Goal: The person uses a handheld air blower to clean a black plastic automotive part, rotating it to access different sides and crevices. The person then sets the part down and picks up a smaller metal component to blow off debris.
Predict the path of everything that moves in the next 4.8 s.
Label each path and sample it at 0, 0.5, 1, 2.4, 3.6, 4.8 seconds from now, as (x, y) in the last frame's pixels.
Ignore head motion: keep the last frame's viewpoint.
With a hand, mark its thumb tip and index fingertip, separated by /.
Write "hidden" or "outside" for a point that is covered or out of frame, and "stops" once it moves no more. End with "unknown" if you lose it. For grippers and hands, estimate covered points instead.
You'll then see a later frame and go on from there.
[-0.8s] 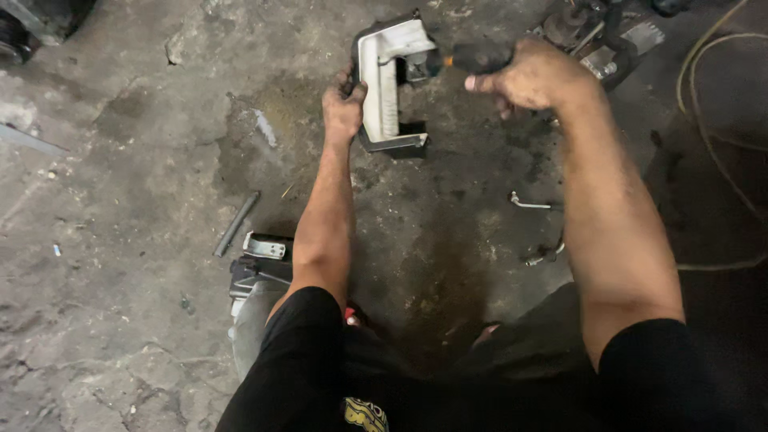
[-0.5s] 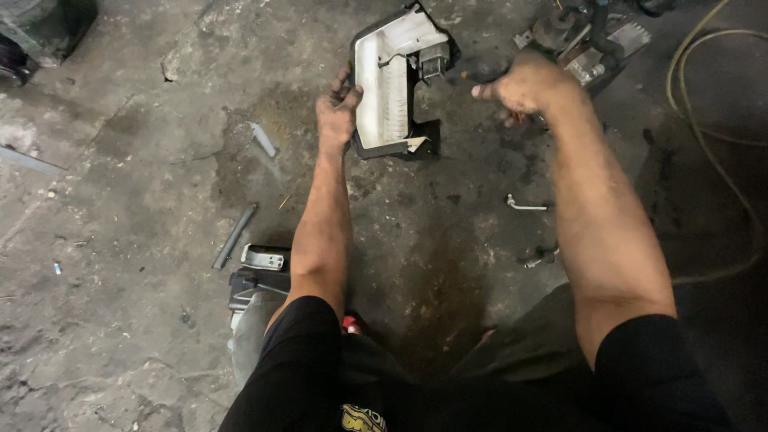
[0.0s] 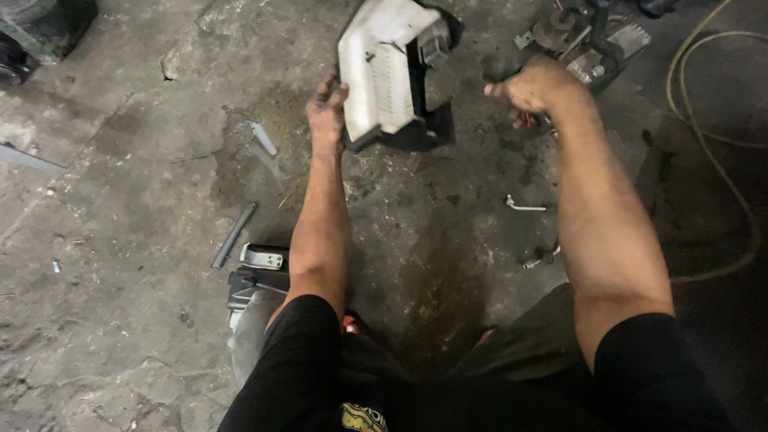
black plastic housing with white lining: (394, 74) (365, 66) (369, 82) (353, 213) (416, 192) (416, 192)
air blow gun with orange nozzle: (509, 70) (518, 71) (518, 72) (654, 119) (686, 29) (477, 117)
metal pipe with black fitting: hidden hidden hidden hidden (455, 21) outside
left hand: (345, 87)/(334, 69) (317, 95)/(311, 84) (322, 111)/(319, 96) (381, 173)/(371, 172) (433, 24)/(422, 37) outside
right hand: (486, 93)/(509, 107) (500, 97)/(515, 109) (499, 102)/(531, 119) (626, 99)/(646, 122) (646, 39)/(646, 45) (465, 137)/(476, 116)

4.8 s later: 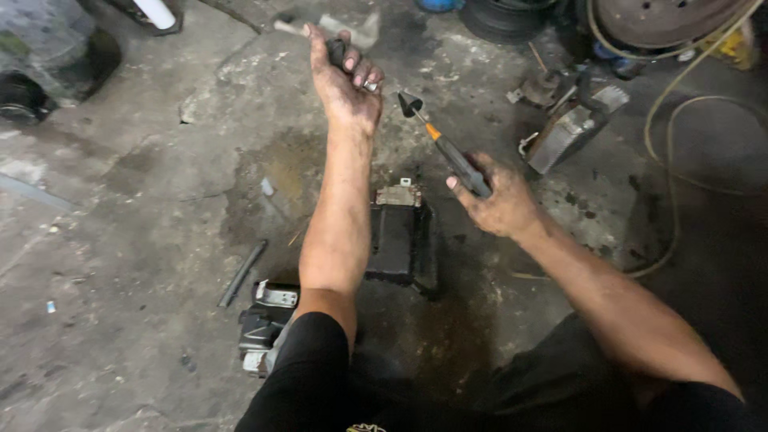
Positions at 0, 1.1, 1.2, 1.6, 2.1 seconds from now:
air blow gun with orange nozzle: (462, 166) (483, 160) stops
left hand: (310, 30)/(345, 44) (310, 47)/(353, 44) stops
right hand: (451, 184)/(461, 165) (461, 185)/(461, 167) (468, 183)/(464, 160) stops

